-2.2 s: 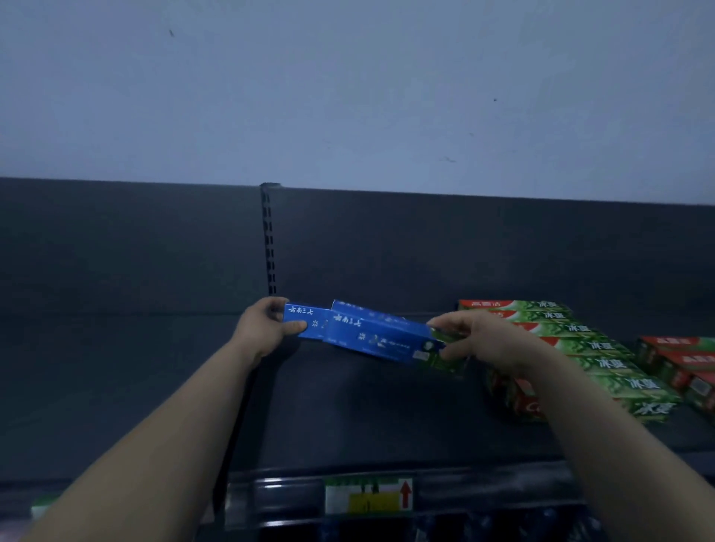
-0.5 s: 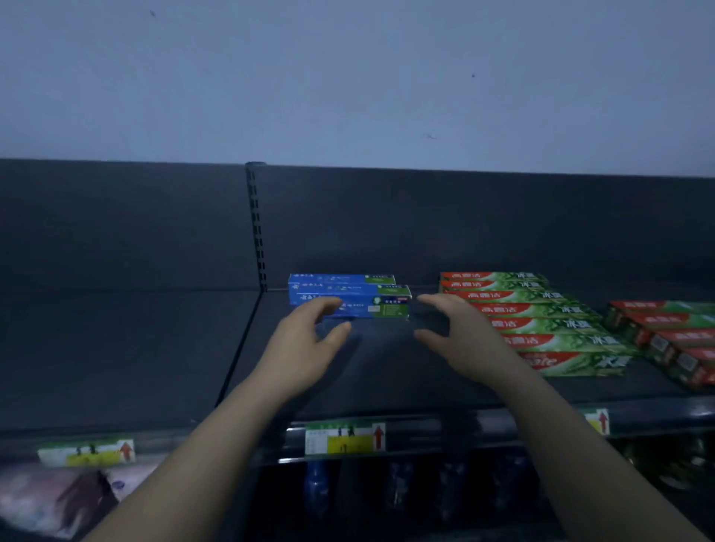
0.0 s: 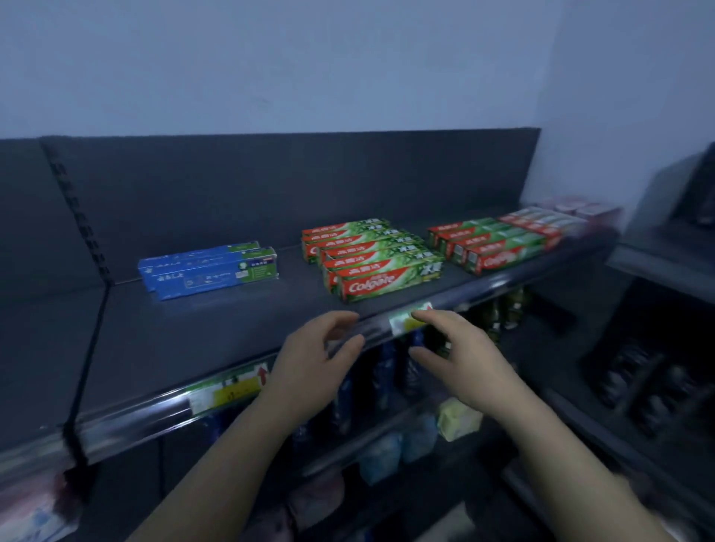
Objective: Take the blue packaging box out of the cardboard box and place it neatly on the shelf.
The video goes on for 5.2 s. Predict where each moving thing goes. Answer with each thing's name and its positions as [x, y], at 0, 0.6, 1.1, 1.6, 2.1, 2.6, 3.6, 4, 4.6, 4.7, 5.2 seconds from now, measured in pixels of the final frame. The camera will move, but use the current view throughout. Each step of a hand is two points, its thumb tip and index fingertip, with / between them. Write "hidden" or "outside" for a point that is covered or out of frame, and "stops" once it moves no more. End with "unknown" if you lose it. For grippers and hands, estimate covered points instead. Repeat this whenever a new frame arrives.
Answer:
left hand: [361, 334]/[359, 314] outside outside outside outside outside outside outside outside outside outside
right hand: [409, 344]/[409, 306] outside outside outside outside outside outside outside outside outside outside

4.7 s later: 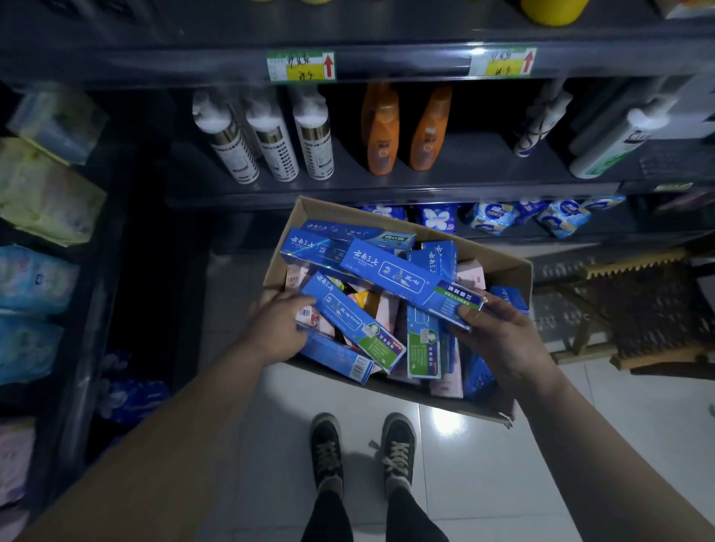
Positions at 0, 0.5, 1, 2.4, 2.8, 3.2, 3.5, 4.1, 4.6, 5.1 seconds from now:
blue toothpaste box with dark blue end: [413, 283] [415, 277] [407, 253] hidden hidden hidden hidden hidden hidden hidden
blue toothpaste box with green end: [353, 322] [361, 327] [303, 312] hidden hidden hidden hidden hidden hidden hidden
left hand: [300, 325]/[314, 291] [322, 316]/[335, 281] [276, 317]/[254, 274] unknown
right hand: [459, 311]/[457, 293] [461, 308]/[459, 290] [474, 289]/[463, 266] unknown

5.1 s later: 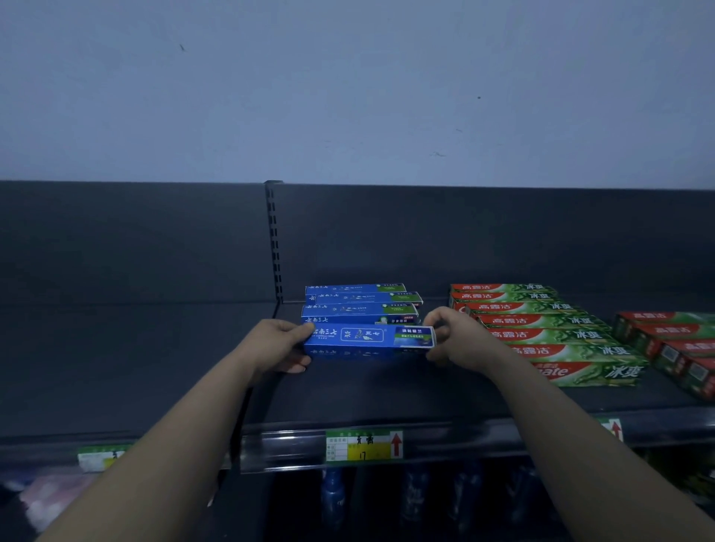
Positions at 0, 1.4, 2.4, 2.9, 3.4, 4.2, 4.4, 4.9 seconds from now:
blue toothpaste box with dark blue end: [369, 339] [374, 324] [365, 359] [369, 335] [368, 332] hidden hidden hidden
left hand: [316, 326]/[315, 340] [317, 304]/[322, 329] [297, 326]/[300, 326] [291, 319]/[295, 322] [311, 335]/[314, 328] outside unknown
right hand: [429, 359]/[425, 333] [425, 304]/[426, 323] [430, 356]/[418, 340] [425, 337]/[422, 325] [432, 349]/[441, 316] unknown

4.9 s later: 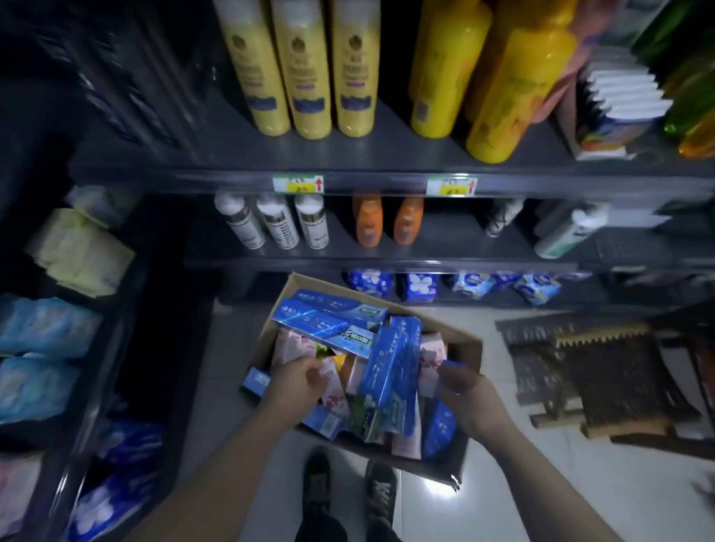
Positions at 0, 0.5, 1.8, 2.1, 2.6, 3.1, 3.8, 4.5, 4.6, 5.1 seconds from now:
shiny blue toothpaste box with green end: [374, 380] [378, 373] [322, 372] [312, 373] [300, 366] [276, 331] [155, 364] outside outside hidden
shiny blue toothpaste box with pale end: [403, 371] [403, 371] [401, 372] [403, 372] [400, 371] [388, 317] [319, 278] [110, 307] [40, 322] outside
left hand: [324, 377]/[322, 375] [393, 394]/[381, 375] [307, 344]/[300, 333] [300, 346]/[290, 344] [280, 343]/[274, 345] [236, 310]/[234, 320] [42, 374]/[62, 376] outside outside unknown
right hand: [440, 394]/[438, 381] [424, 408]/[418, 407] [405, 401]/[406, 383] [402, 403]/[405, 388] [390, 399]/[396, 388] [384, 361]/[384, 345] [335, 325]/[324, 301] [104, 397]/[79, 384] [17, 427]/outside unknown

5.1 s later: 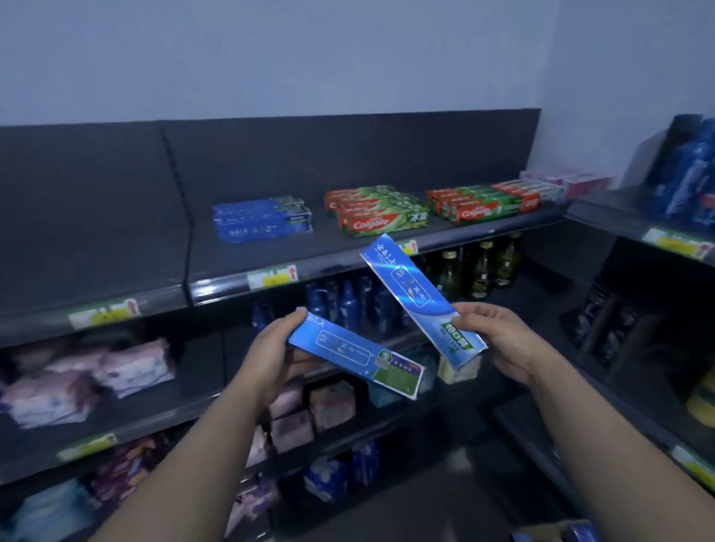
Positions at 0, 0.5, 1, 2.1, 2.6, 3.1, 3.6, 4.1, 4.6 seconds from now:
shiny blue toothpaste box with green end: [355, 353] [234, 271] [181, 259] [261, 233] stops
shiny blue toothpaste box with pale end: [423, 301] [292, 222] [217, 216] [293, 182] [288, 179] [259, 198] [242, 190] [247, 184] [255, 205]
left hand: [308, 311]/[318, 321] [171, 237]/[191, 247] [113, 228]/[138, 239] [221, 232]/[215, 229] [225, 234]/[213, 230] [199, 180]/[219, 198] [178, 184]/[201, 191] [194, 190]/[208, 189] [211, 245]/[212, 210]
right hand: [451, 327]/[444, 314] [334, 245]/[332, 238] [266, 239]/[265, 228] [324, 201]/[321, 195] [320, 197]/[314, 193] [293, 213]/[284, 205] [295, 185]/[290, 196] [307, 182]/[297, 181] [316, 221]/[305, 193]

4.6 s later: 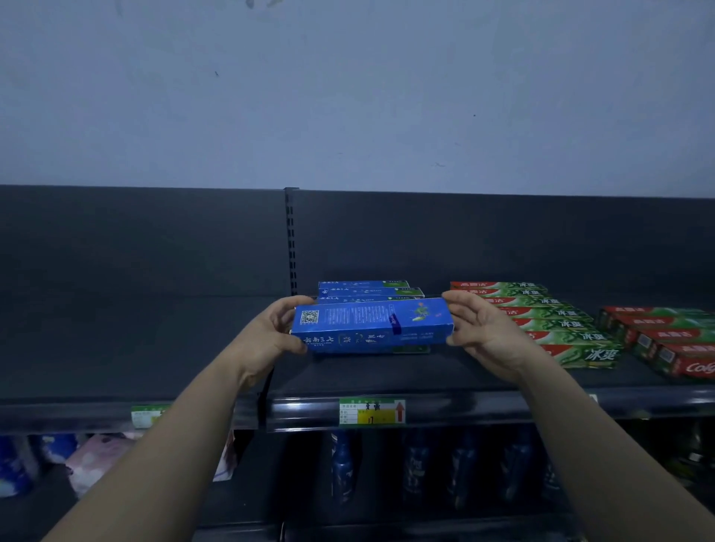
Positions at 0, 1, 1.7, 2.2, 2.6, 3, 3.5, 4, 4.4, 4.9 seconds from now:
shiny blue toothpaste box with pale end: [372, 324] [168, 351] [184, 329] [171, 344] hidden hidden hidden hidden hidden hidden
left hand: [305, 354]/[316, 306] [123, 333]/[132, 345] [153, 316]/[147, 307] [356, 403]/[362, 376] outside unknown
right hand: [447, 343]/[438, 301] [263, 340]/[260, 357] [271, 324]/[291, 314] [449, 480]/[464, 449] unknown

